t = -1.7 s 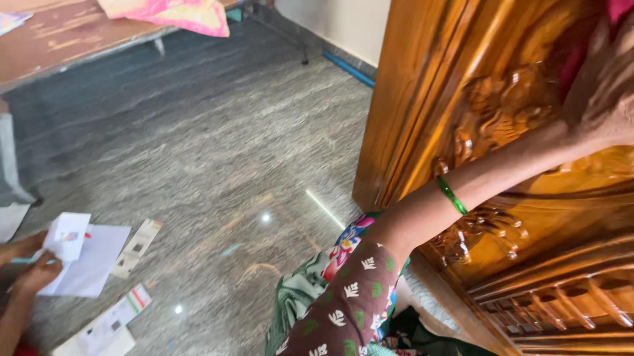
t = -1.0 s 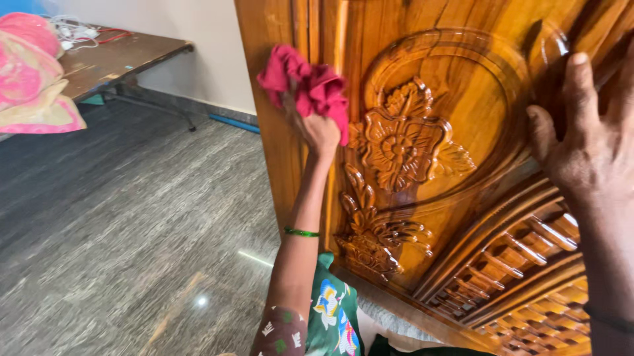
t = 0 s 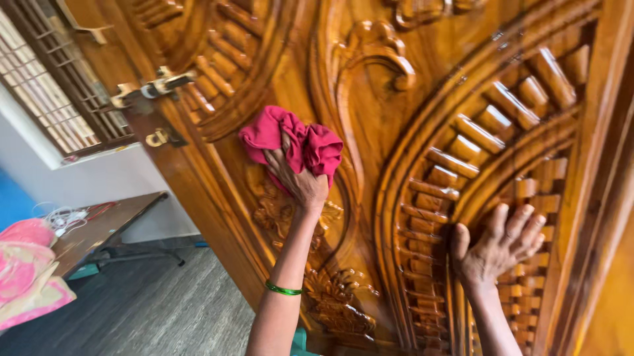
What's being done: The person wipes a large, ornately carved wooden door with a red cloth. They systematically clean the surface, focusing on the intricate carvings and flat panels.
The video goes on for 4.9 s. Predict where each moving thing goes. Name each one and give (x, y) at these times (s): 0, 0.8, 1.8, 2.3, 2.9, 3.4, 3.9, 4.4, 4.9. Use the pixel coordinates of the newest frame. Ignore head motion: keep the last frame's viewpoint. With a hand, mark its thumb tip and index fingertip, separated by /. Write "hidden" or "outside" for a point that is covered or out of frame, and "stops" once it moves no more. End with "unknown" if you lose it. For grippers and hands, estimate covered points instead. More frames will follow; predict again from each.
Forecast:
red cloth: (294, 143) (389, 185) (413, 219) (324, 249) (294, 242) (295, 237) (295, 237) (294, 240) (303, 236)
left hand: (324, 144)/(284, 125) (410, 215)/(407, 179) (433, 245)/(432, 217) (351, 258)/(336, 237) (330, 243)/(312, 238) (327, 243)/(321, 235) (326, 244)/(322, 237) (332, 246)/(325, 238) (332, 246)/(331, 238)
right hand: (451, 220)/(489, 199) (461, 216)/(501, 197) (462, 224)/(500, 201) (481, 229)/(520, 207) (465, 343)/(467, 338) (461, 306)/(461, 301) (521, 315)/(521, 307) outside (467, 305)/(470, 300)

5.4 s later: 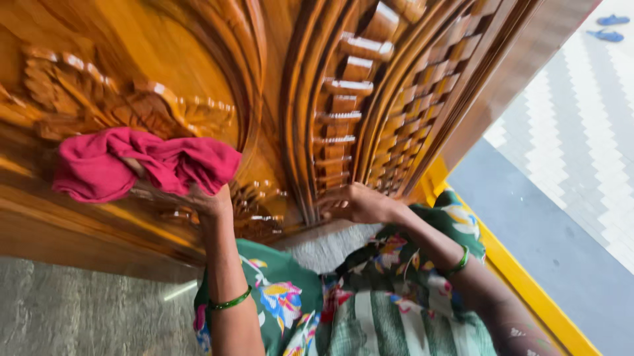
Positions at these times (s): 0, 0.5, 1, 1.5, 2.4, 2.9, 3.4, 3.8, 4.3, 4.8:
red cloth: (146, 163) outside (381, 55) (366, 89) (530, 37) (473, 51) (283, 158) (378, 80) (504, 85) (500, 73)
left hand: (195, 148)/(179, 139) (386, 46)/outside (383, 114)/(381, 74) (324, 156)/(347, 121) (169, 171)/(83, 173) (178, 167)/(98, 169) (185, 165)/(113, 161) (175, 169)/(99, 165) (163, 171)/(91, 170) (170, 168)/(97, 169)
right hand: (327, 214)/(314, 202) (417, 117)/(404, 106) (337, 147)/(351, 74) (316, 156)/(335, 84) (528, 24)/(554, 20) (451, 54)/(479, 48) (260, 186)/(254, 164) (338, 113)/(364, 84) (509, 79)/(513, 78) (493, 68)/(513, 64)

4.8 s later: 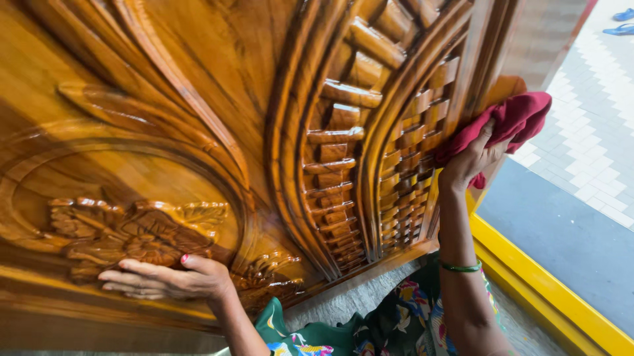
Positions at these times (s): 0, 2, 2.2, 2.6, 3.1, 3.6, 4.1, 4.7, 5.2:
red cloth: (500, 126) hidden hidden (299, 168) (149, 137) (184, 248) (326, 161) (357, 166) (361, 165)
left hand: (179, 254)/(117, 262) (186, 252)/(132, 251) (142, 275)/(83, 300) (124, 285)/(74, 310) (133, 269)/(78, 301) (131, 276)/(83, 300) (119, 285)/(69, 309) (156, 275)/(93, 296) (164, 270)/(106, 284)

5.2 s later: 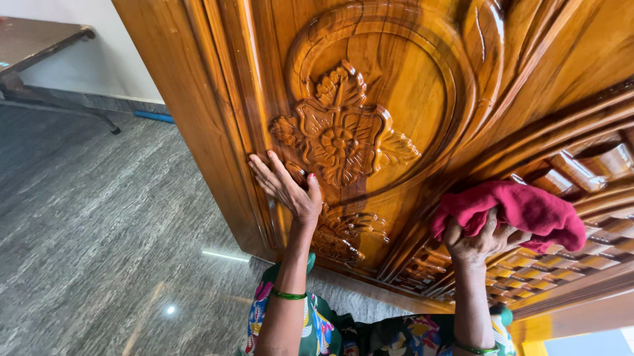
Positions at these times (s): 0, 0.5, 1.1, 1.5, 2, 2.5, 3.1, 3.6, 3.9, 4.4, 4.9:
red cloth: (510, 211) (495, 202) (455, 201) (419, 203) (414, 192) outside outside (228, 155) (252, 191) (293, 160) (301, 161)
left hand: (312, 172)/(268, 151) (379, 227)/(352, 180) (430, 252)/(429, 205) (436, 252)/(424, 196) (442, 243)/(429, 195) (465, 19)/outside (311, 5)/outside (221, 155)/(205, 146) (238, 188)/(229, 185) (314, 172)/(287, 154) (319, 176)/(299, 160)
right hand: (456, 214)/(494, 199) (437, 206)/(473, 186) (486, 240)/(475, 214) (462, 249)/(470, 221) (429, 251)/(422, 230) (536, 230)/(538, 214) (568, 217)/(625, 208) (561, 210)/(614, 201) (557, 209)/(611, 202) (558, 212)/(608, 204) (556, 213)/(614, 205)

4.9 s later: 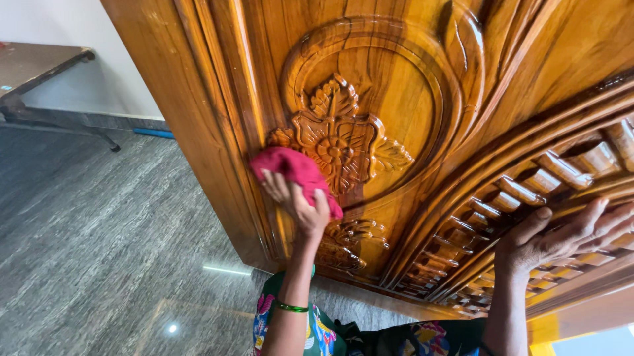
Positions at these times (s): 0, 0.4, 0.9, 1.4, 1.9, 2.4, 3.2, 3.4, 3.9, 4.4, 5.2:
red cloth: (294, 174) (266, 185) (344, 184) (385, 26) (291, 35) (235, 189) (239, 224) (237, 222) (235, 199) (267, 86) (568, 101)
left hand: (313, 188)/(292, 173) (280, 186)/(247, 185) (374, 202)/(356, 181) (433, 68)/(407, 22) (324, 61)/(294, 30) (226, 181)/(209, 187) (224, 218)/(233, 210) (222, 220)/(237, 214) (229, 194)/(214, 199) (291, 96)/(252, 73) (570, 154)/(624, 102)
right hand: (549, 210)/(606, 199) (547, 209)/(605, 197) (550, 212)/(608, 198) (551, 214)/(605, 202) (550, 215)/(601, 201) (554, 212)/(609, 202) (550, 216)/(551, 214) (552, 212)/(552, 218) (547, 215)/(583, 209) (543, 214)/(591, 203) (531, 210)/(576, 199)

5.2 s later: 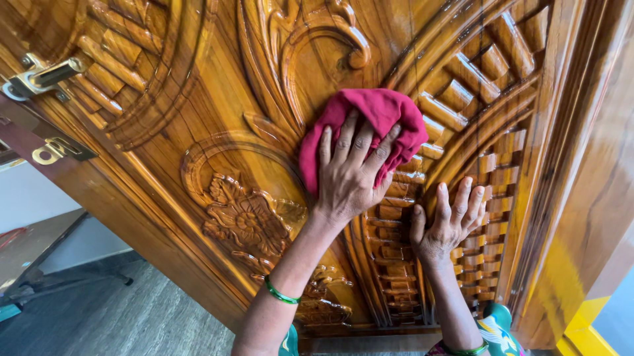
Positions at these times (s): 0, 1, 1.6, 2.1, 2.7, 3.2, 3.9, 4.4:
red cloth: (363, 131) (409, 71) (239, 104) (175, 188) (259, 245) (330, 205) (403, 174) (389, 194)
left hand: (388, 161)/(390, 121) (432, 113)/(443, 66) (268, 122)/(255, 99) (194, 195)/(169, 187) (274, 246)/(245, 247) (362, 222)/(348, 208) (431, 207)/(426, 174) (359, 247)/(372, 219)
right hand: (418, 204)/(442, 184) (419, 203)/(444, 184) (426, 202)/(452, 182) (429, 202)/(457, 182) (429, 202)/(454, 182) (425, 204)/(450, 185) (392, 256)/(408, 207) (354, 237)/(377, 194)

